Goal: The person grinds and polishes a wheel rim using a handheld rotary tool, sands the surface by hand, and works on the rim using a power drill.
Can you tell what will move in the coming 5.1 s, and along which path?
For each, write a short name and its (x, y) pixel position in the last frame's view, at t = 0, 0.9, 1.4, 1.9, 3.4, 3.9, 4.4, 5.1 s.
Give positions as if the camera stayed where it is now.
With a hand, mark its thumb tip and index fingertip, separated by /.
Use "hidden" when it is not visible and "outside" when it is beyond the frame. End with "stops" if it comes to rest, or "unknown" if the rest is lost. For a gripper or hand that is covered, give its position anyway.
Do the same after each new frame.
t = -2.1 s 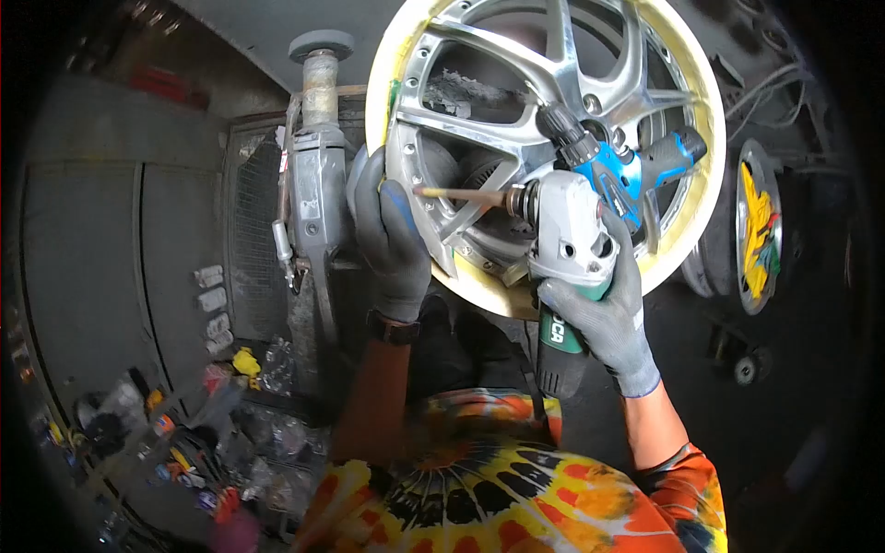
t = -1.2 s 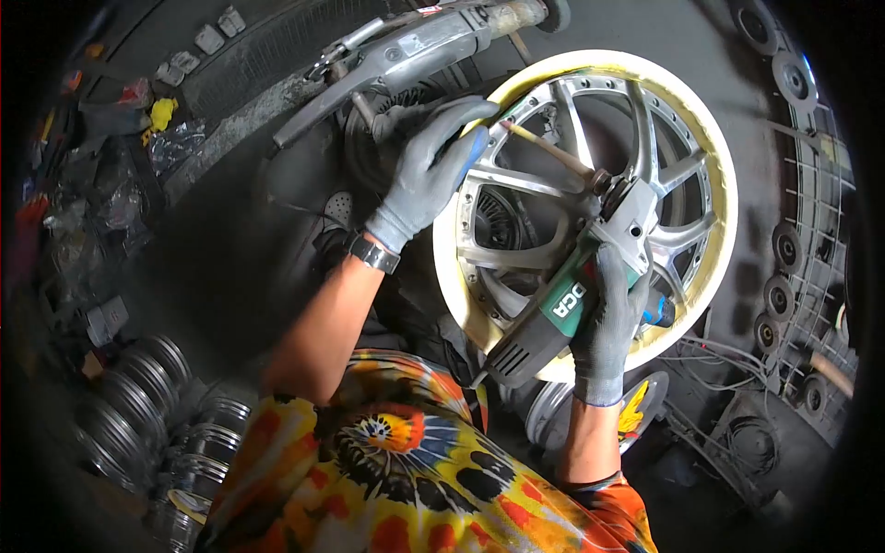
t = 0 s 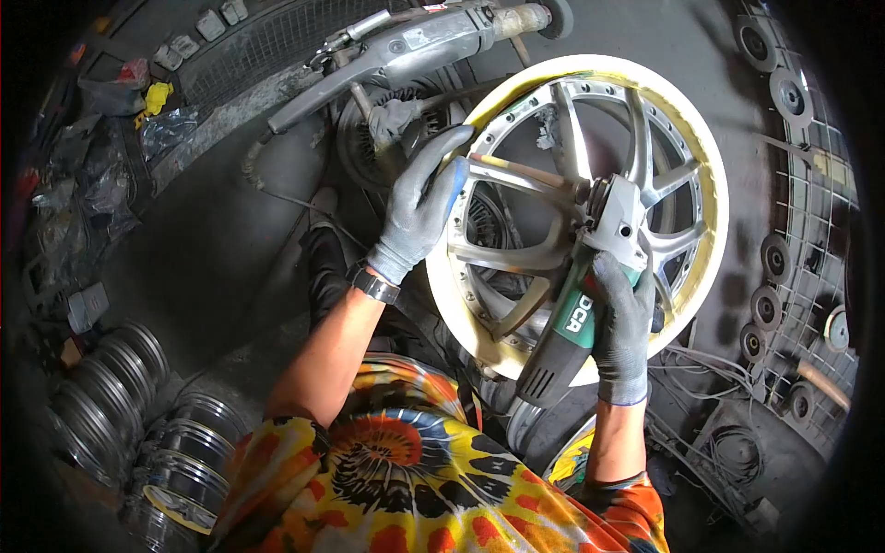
green DCA angle grinder with long polishing tip: (600, 265) (624, 241) (620, 237) (619, 248) (583, 293) (620, 247) (627, 249) (634, 248)
left hand: (460, 162)/(465, 130) (454, 162)/(459, 133) (454, 162)/(461, 133) (453, 163)/(460, 133) (573, 330)/(594, 290) (626, 237)/(635, 216) (640, 198)/(639, 203) (641, 192)/(642, 206)
right hand: (599, 256)/(620, 224) (626, 229)/(627, 201) (622, 230)/(625, 202) (616, 246)/(625, 217) (517, 363)/(590, 257) (623, 258)/(637, 231) (635, 245)/(631, 222) (641, 240)/(634, 222)

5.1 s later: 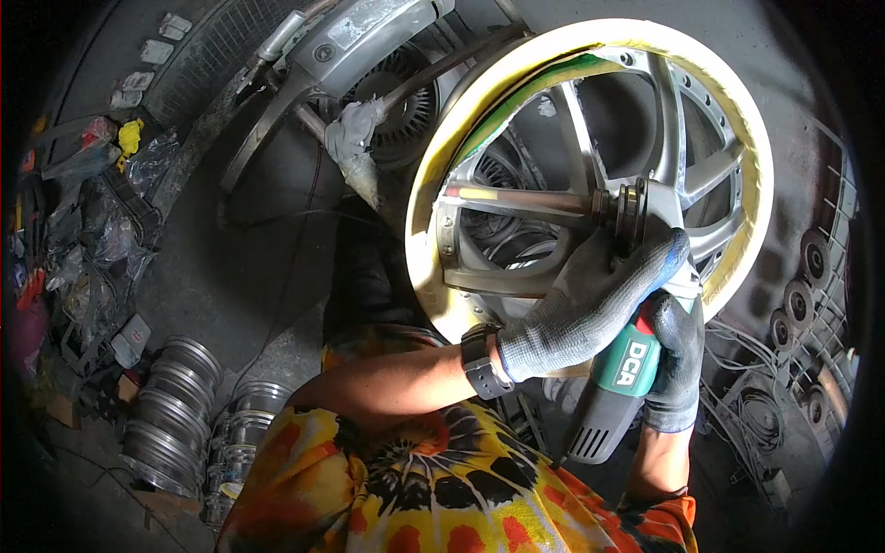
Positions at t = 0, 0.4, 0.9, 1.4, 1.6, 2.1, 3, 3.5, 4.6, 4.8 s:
green DCA angle grinder with long polishing tip: (647, 304) (649, 303) (645, 287) (650, 283) (653, 286) (656, 269) (661, 273) (661, 275) (654, 276) (659, 281)
left hand: (664, 249)/(666, 242) (666, 255)/(659, 229) (655, 239)/(664, 214) (657, 229)/(656, 214) (668, 230)/(659, 211) (664, 212)/(654, 185) (662, 218)/(654, 201) (668, 217)/(661, 206) (659, 224)/(657, 217) (664, 231)/(653, 218)
right hand: (656, 301)/(657, 246) (655, 302)/(660, 245) (652, 289)/(664, 227) (658, 285)/(665, 218) (663, 290)/(670, 214) (659, 268)/(669, 199) (666, 278)/(670, 199) (667, 279)/(672, 196) (661, 279)/(669, 202) (667, 289)/(673, 205)

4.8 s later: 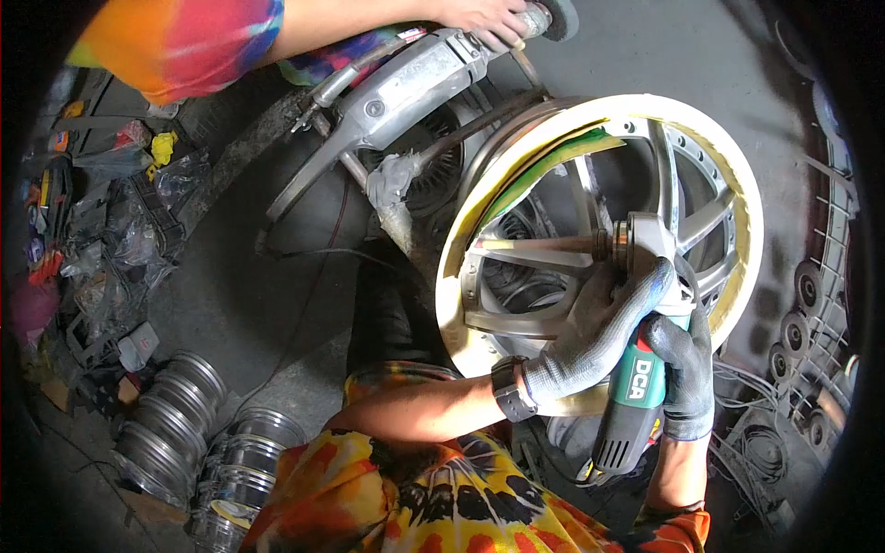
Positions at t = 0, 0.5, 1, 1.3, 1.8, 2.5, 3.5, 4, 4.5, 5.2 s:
green DCA angle grinder with long polishing tip: (650, 318) (649, 313) (646, 313) (646, 314) (645, 313) (648, 316) (640, 337) (641, 333) (633, 328) (638, 325)
right hand: (655, 323)/(665, 253) (651, 317)/(662, 245) (651, 315)/(664, 248) (649, 316)/(662, 248) (649, 318)/(662, 243) (651, 318)/(667, 254) (643, 339)/(658, 278) (643, 333)/(666, 271) (634, 330)/(658, 267) (638, 328)/(660, 274)

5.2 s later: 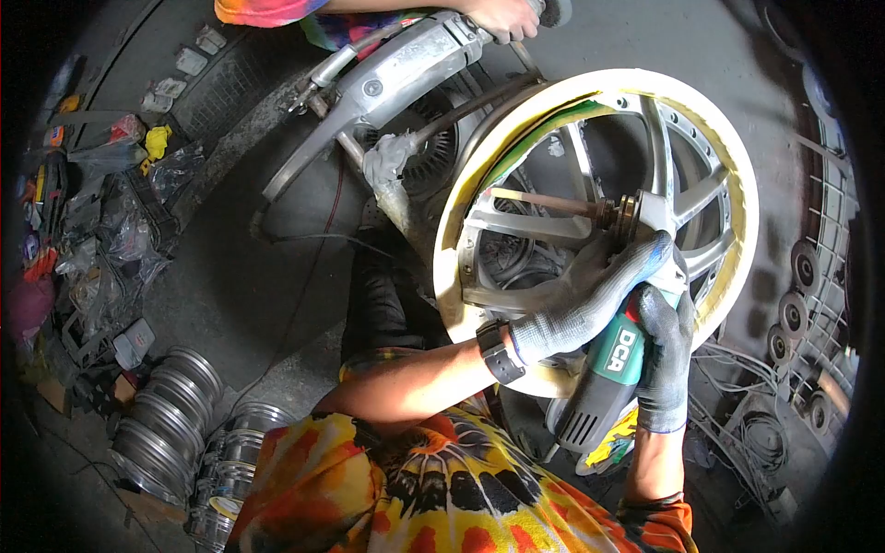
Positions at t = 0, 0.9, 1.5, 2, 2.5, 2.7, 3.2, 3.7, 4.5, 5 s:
green DCA angle grinder with long polishing tip: (639, 293) (639, 294) (635, 305) (646, 339) (617, 451) (601, 452) (580, 444) (582, 451) (590, 454) (457, 436)
left hand: (652, 250)/(658, 241) (655, 251)/(660, 240) (649, 253)/(652, 252) (666, 308)/(665, 273) (619, 457)/(641, 384) (600, 457)/(625, 397) (579, 441)/(604, 384) (582, 441)/(603, 388) (597, 453)/(606, 420) (429, 417)/(460, 384)
right hand: (639, 295)/(658, 245) (637, 297)/(655, 249) (637, 304)/(652, 255) (647, 355)/(677, 286) (703, 280)/(705, 228) (668, 181)/(662, 121) (646, 151)/(646, 118) (621, 158)/(606, 122) (553, 498)/(589, 429) (515, 313)/(524, 300)

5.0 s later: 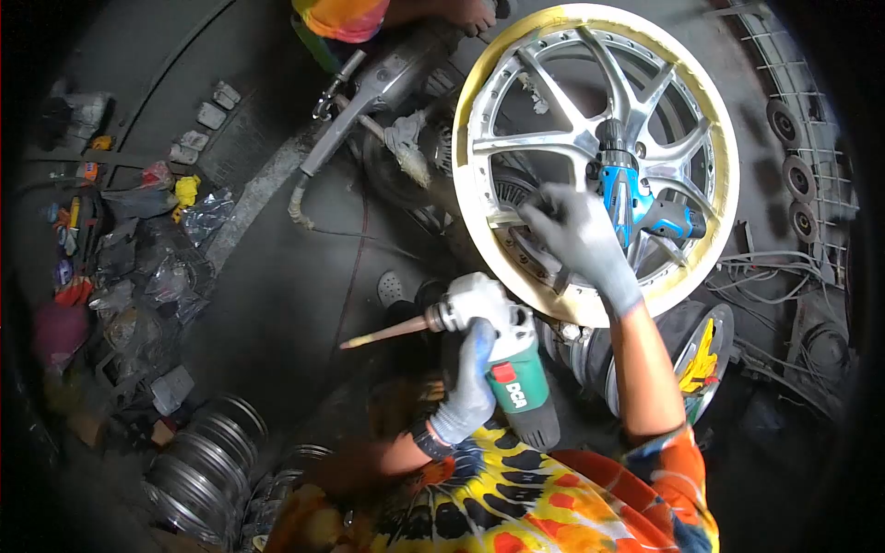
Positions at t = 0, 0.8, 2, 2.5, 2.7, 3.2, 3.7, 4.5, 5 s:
green DCA angle grinder with long polishing tip: (505, 353) (440, 397) (440, 354) (445, 337) (452, 335) (455, 335) (456, 328) (528, 306) (662, 282)
blue and black cordless drill: (619, 194) (619, 194) (623, 206) (601, 206) (575, 189) (581, 220) (628, 216) (625, 194) (627, 169)
left hand: (469, 321)/(498, 300) (393, 365)/(436, 352) (374, 332)/(429, 309) (380, 328)/(429, 300) (390, 327)/(437, 302) (395, 327)/(442, 303) (390, 314)/(441, 285) (470, 273)/(506, 246) (671, 262)/(661, 233)
right hand: (530, 208)/(536, 203) (484, 179)/(522, 179) (647, 227)/(642, 160) (598, 259)/(587, 232) (574, 235)/(563, 216) (586, 263)/(574, 243) (651, 233)/(646, 168) (652, 228)/(639, 162) (643, 332)/(651, 252)

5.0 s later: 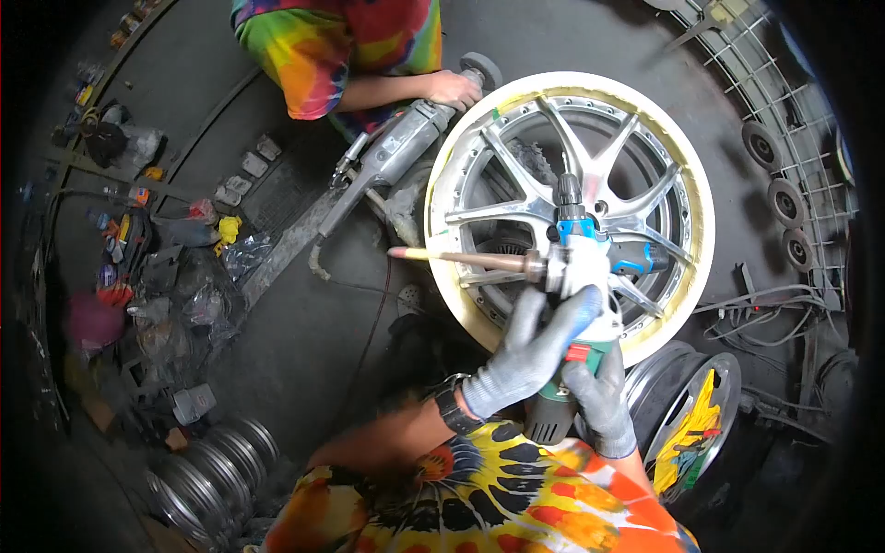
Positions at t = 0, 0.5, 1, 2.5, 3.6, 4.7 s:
green DCA angle grinder with long polishing tip: (584, 325) (575, 316) (522, 270) (509, 256) (506, 257) (507, 250)
left hand: (580, 306)/(579, 282) (606, 270)/(605, 282) (523, 239)/(546, 217) (448, 183)/(441, 173) (458, 157)/(448, 156) (459, 157)/(450, 158)
right hand: (563, 369)/(586, 300) (578, 338)/(602, 304) (493, 278)/(564, 260) (473, 255)/(551, 250) (471, 252)/(550, 253) (472, 248)/(551, 247)

